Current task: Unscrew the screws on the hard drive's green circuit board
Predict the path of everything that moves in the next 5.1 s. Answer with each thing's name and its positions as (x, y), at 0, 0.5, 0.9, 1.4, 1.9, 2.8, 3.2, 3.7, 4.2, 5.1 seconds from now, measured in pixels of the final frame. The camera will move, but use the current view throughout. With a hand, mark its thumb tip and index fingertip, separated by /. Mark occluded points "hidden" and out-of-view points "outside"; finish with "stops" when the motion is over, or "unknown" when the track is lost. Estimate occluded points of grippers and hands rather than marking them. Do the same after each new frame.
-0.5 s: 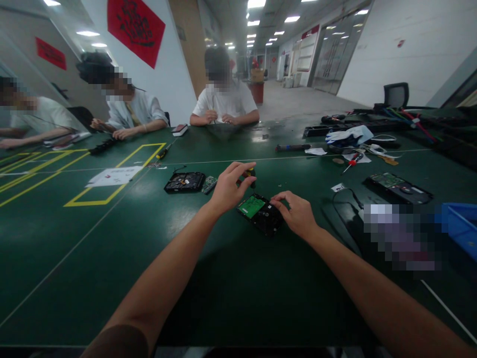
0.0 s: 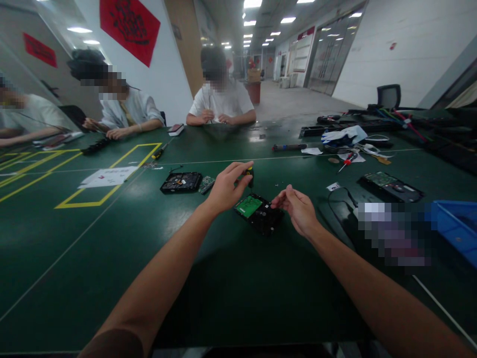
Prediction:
right hand: (288, 184)/(279, 196) (267, 204)/(272, 206) (267, 204)/(268, 206) (271, 200)/(270, 201) (273, 200)/(270, 201) (272, 201)/(270, 201) (272, 201)/(270, 201) (281, 195)/(280, 196) (283, 189)/(283, 180) (284, 191)/(283, 191)

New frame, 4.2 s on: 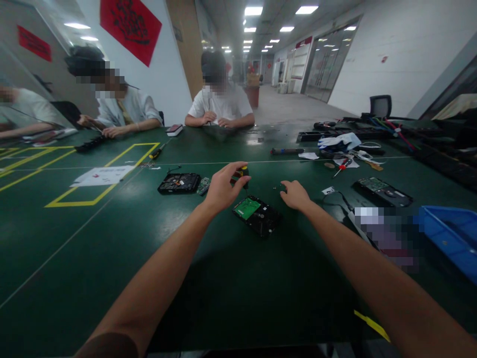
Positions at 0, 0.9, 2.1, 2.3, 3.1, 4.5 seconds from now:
yellow and black screwdriver: (244, 174) (247, 176) (229, 183) (232, 192) (234, 197) (244, 207)
hard drive with green circuit board: (257, 215) (257, 215) (257, 215) (257, 215) (259, 215) (266, 228)
left hand: (248, 177)/(248, 164) (249, 178)/(250, 165) (237, 187)/(236, 184) (239, 196)/(236, 197) (242, 202)/(238, 205) (250, 215)/(250, 216)
right hand: (281, 192)/(281, 183) (282, 194)/(281, 194) (279, 199)/(278, 201) (277, 200)/(276, 201) (277, 203)/(278, 204) (259, 208)/(258, 209)

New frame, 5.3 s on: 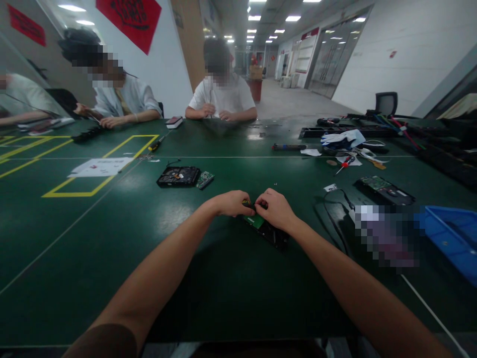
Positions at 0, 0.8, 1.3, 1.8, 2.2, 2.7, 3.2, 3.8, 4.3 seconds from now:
yellow and black screwdriver: (247, 205) (247, 205) (232, 172) (234, 165) (233, 163) (242, 171) (242, 171) (246, 173) (250, 176)
hard drive with green circuit board: (266, 227) (266, 226) (267, 223) (263, 221) (261, 214) stops
left hand: (255, 214)/(250, 209) (253, 214)/(252, 208) (240, 176)/(243, 165) (241, 167)/(241, 154) (238, 164)/(236, 150) (246, 173)/(246, 159) (246, 173)/(246, 159) (252, 177)/(250, 163) (249, 172)/(257, 162)
right hand: (257, 205)/(257, 206) (259, 204)/(255, 204) (273, 207)/(271, 197) (263, 241)/(259, 199) (262, 229)/(252, 210) stops

